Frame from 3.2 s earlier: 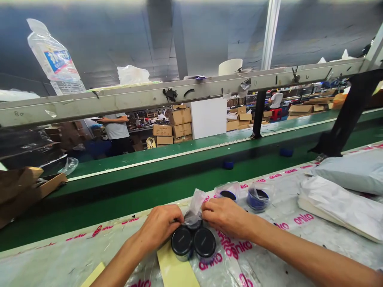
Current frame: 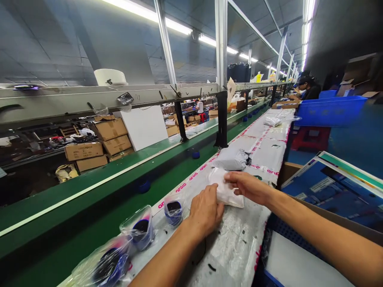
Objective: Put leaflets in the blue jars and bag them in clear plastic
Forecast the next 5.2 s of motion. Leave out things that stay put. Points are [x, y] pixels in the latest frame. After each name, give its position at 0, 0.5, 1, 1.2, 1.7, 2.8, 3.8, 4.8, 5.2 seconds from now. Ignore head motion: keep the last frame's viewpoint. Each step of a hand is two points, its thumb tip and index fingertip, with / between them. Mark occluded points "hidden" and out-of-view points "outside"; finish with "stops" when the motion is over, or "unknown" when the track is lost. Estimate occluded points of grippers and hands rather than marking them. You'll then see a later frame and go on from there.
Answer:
blue jar with black lid: hidden hidden hidden hidden hidden outside outside outside [135, 271]
small clear plastic bag: [224, 187] [189, 202] outside outside outside outside outside [132, 278] [136, 266]
left hand: [221, 204]/[219, 187] [184, 212]/[180, 211] outside outside outside outside outside [151, 254]/[153, 243] [200, 233]/[201, 231]
right hand: [225, 179]/[227, 181] [180, 217]/[191, 218] outside outside outside outside [138, 282]/[139, 280] [221, 194]/[221, 191] [216, 195]/[216, 198]

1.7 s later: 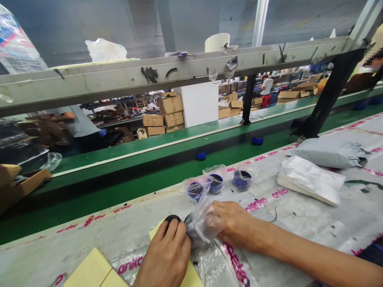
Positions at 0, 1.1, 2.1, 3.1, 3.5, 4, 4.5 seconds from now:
blue jar with black lid: [197, 231] [204, 234] [214, 216] [215, 201] [216, 198] stops
small clear plastic bag: [203, 223] [208, 232] [213, 212] [216, 199] [217, 195] stops
small clear plastic bag: hidden hidden hidden hidden hidden [308, 171] [330, 157]
left hand: [178, 243]/[185, 237] [185, 249]/[193, 242] [192, 209]/[194, 221] [235, 188]/[232, 184] [291, 190]/[288, 191] [304, 166]/[296, 178] [303, 166]/[295, 175]
right hand: [213, 225]/[210, 227] [226, 251]/[224, 252] [231, 197]/[230, 196] [303, 175]/[303, 174] [298, 174]/[294, 178] [310, 171]/[310, 177] [371, 147]/[365, 153]

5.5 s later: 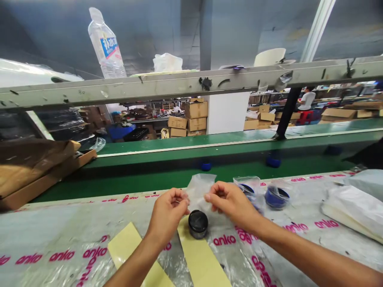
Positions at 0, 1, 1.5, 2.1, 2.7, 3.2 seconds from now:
blue jar with black lid: [198, 224] [198, 224] [201, 225] [202, 227] [196, 191] [202, 195]
small clear plastic bag: [199, 191] [209, 217] [203, 222] [207, 220] [194, 192] [202, 195]
left hand: [189, 199]/[188, 199] [183, 226]/[190, 220] [186, 231]/[184, 237] [190, 242]/[190, 239] [184, 186]/[179, 192] [207, 204]/[205, 182]
right hand: [205, 195]/[211, 201] [218, 225]/[211, 221] [217, 233]/[214, 230] [218, 244]/[218, 239] [210, 185]/[209, 192] [230, 175]/[228, 162]

